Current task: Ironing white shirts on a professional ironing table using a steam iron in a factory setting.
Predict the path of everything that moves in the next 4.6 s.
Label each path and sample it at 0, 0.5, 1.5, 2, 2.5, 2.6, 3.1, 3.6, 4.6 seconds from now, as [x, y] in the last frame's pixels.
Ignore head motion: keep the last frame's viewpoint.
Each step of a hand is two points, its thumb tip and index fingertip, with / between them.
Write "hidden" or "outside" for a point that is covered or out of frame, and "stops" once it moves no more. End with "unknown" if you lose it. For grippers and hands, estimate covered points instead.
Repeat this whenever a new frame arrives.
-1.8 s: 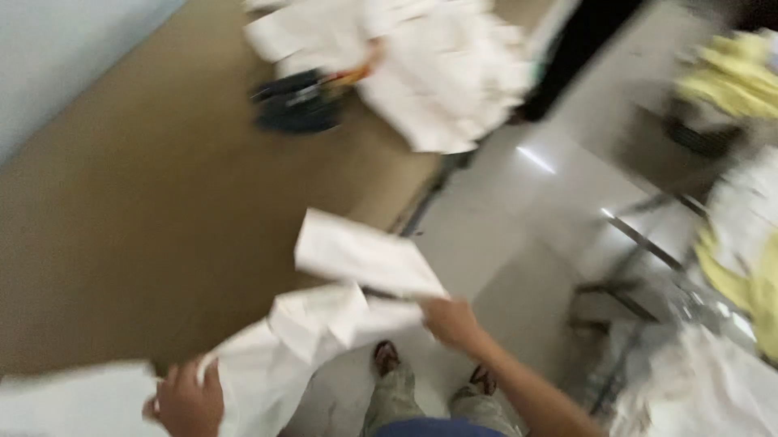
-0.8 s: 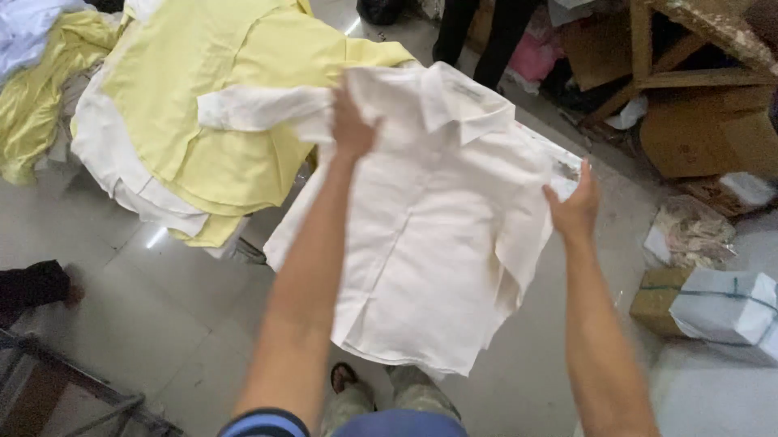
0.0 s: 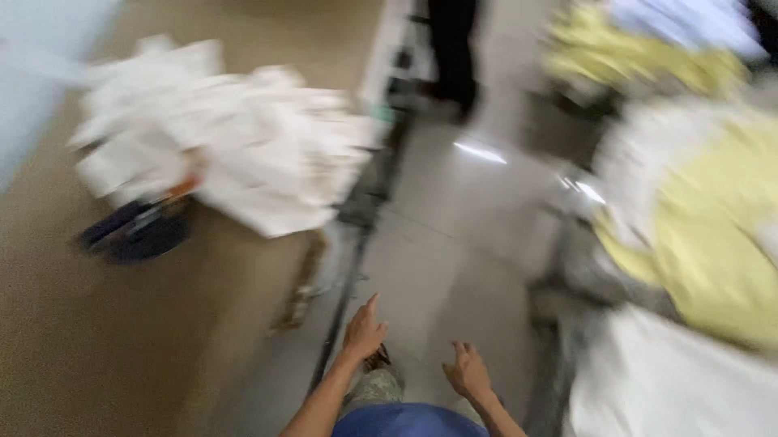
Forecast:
cream collared shirt: hidden [162, 201] [31, 394] outside outside outside outside outside outside
black steam iron: [140, 231] [16, 307] outside stops
left hand: [386, 322]/[376, 294] [38, 296]/outside outside outside outside outside outside outside outside
right hand: [444, 365]/[452, 343] [132, 220]/[125, 206] outside outside outside outside outside outside outside

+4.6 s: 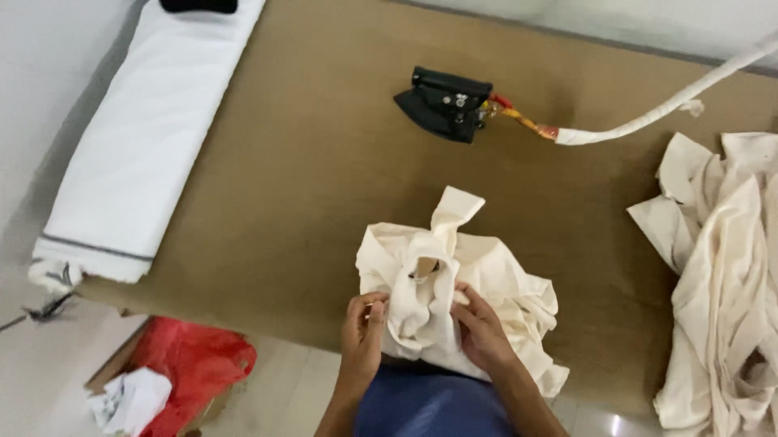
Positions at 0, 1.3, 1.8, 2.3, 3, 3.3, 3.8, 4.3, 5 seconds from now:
cream collared shirt: [456, 297] [422, 365] outside [332, 278] [331, 257] [342, 255] [360, 259] [351, 266] [345, 242]
left hand: [377, 306]/[386, 298] outside outside [277, 224]/[239, 222] [269, 182]/[242, 201] [287, 194]/[264, 209] [328, 202]/[300, 192] [454, 246]/[451, 218] [505, 259]/[505, 232]
right hand: [449, 303]/[446, 287] outside outside/[549, 431] [592, 285]/[606, 265] [594, 279]/[592, 265] [586, 292]/[585, 261] [602, 270]/[601, 272] [606, 259]/[612, 264] [427, 95]/[434, 62]

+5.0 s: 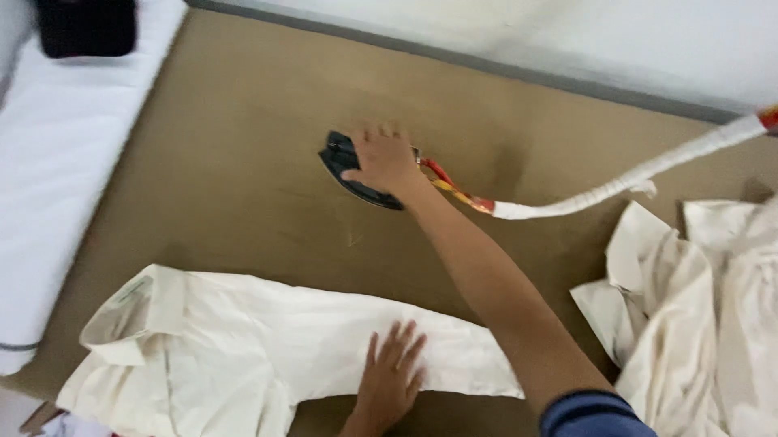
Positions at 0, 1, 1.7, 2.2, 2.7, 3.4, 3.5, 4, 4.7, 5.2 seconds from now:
cream collared shirt: [231, 358] [215, 363] [240, 362] [187, 374] [225, 356] [317, 421] [312, 414] outside [435, 386] [436, 384]
black steam iron: [367, 170] [469, 394] [375, 337] [210, 280] [412, 345] [501, 235] stops
left hand: [422, 367]/[424, 336] [280, 396]/[318, 365] [190, 283]/[173, 282] [78, 331]/[82, 305] [140, 348]/[139, 356] [383, 383]/[386, 368] [380, 395]/[379, 367] outside [71, 361]/[90, 350] [411, 287]/[399, 283]
right hand: [341, 174]/[352, 131] [438, 422]/[455, 390] [330, 313]/[365, 312] [137, 268]/[179, 260] [377, 328]/[410, 333] [449, 303]/[460, 321] [418, 363]/[403, 374] unknown

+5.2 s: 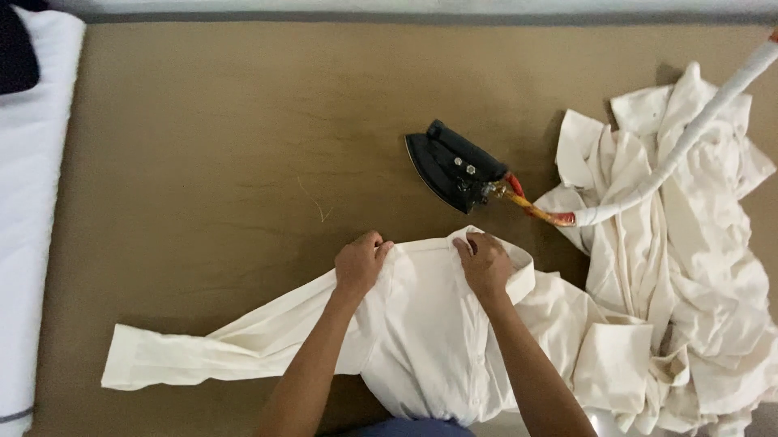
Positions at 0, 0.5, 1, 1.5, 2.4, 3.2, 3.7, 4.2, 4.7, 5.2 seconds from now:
cream collared shirt: [438, 328] [446, 337] [423, 354] [396, 359] [404, 380] [334, 376] [311, 385] [245, 406] [221, 384] [293, 391]
black steam iron: [455, 166] [449, 159] [422, 281] [390, 192] [386, 191] [386, 191] [303, 359] [218, 406] [80, 413] [257, 361]
left hand: [391, 247]/[380, 248] [391, 255]/[383, 251] [361, 253]/[355, 258] [132, 351]/[117, 348] [74, 398]/[84, 408] [82, 393]/[90, 385] [84, 401]/[85, 383] [69, 421]/[56, 386] outside [96, 391]/[70, 368]
right hand: [457, 244]/[469, 242] [429, 134]/[445, 119] [397, 249]/[425, 246] [380, 175]/[395, 154] [396, 290]/[409, 272] [374, 191]/[393, 172] [263, 363]/[293, 340] [157, 433]/[194, 392] outside/[42, 418] [201, 372]/[236, 348]

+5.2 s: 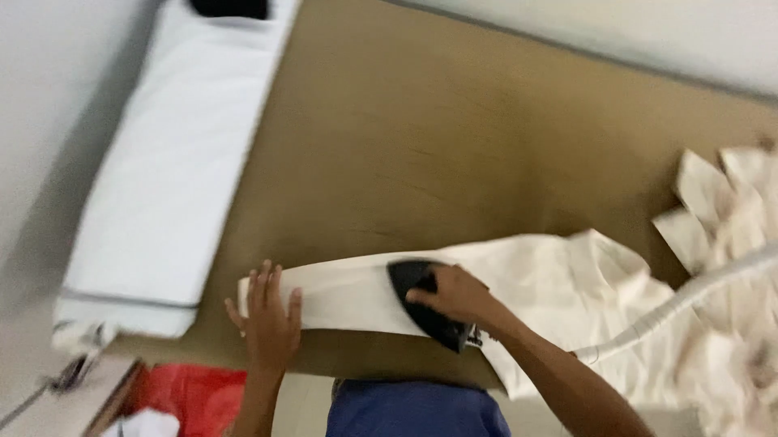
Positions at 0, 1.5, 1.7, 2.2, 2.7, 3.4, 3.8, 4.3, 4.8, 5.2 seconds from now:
cream collared shirt: [547, 310] [586, 330] [593, 354] [515, 436] [473, 308] [474, 304] [470, 321] [490, 302] [496, 266] [502, 278]
black steam iron: [435, 302] [529, 178] [529, 178] [529, 178] [529, 178] [529, 178] [529, 178] [529, 178] [529, 178] [518, 178]
left hand: [299, 300]/[277, 275] [504, 260]/[495, 258] [498, 284]/[489, 278] outside/[345, 429] [318, 267]/[291, 244] [334, 347]/[319, 347] [321, 361]/[311, 363] [475, 233]/[465, 213] [474, 205]/[463, 188] [465, 219]/[450, 202]
right hand: [408, 297]/[424, 285] [658, 310]/[665, 284] [670, 316]/[677, 301] [690, 429]/outside [631, 326]/[647, 293] [586, 374]/[591, 393] [594, 378]/[602, 382] [508, 237]/[508, 223] [529, 168]/[535, 150] [529, 162]/[543, 167]

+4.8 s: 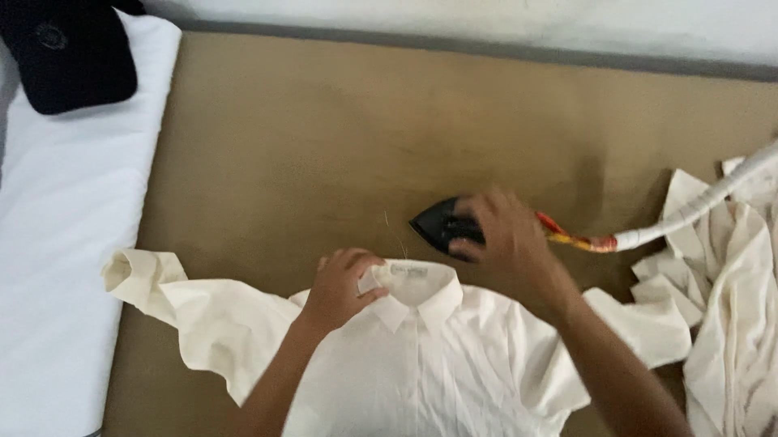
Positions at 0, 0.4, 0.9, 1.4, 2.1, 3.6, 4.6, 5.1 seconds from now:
cream collared shirt: [413, 370] [416, 390] [401, 399] [397, 399] [387, 423] [418, 428] [416, 309] [413, 252]
black steam iron: [462, 229] [451, 242] [415, 274] [455, 308] [466, 399] outside [599, 386] [627, 346]
left hand: [389, 291]/[381, 265] [374, 314]/[362, 288] [372, 308]/[340, 274] [406, 316]/[404, 294] [248, 393]/[206, 389] [578, 366]/[564, 355] [309, 169]/[299, 166] [341, 209]/[325, 177]
right hand: [445, 250]/[455, 222] [435, 253]/[464, 245] [377, 292]/[410, 276] [445, 330]/[464, 343] [424, 418]/[447, 396] outside [531, 183]/[537, 186] [606, 255]/[624, 219]

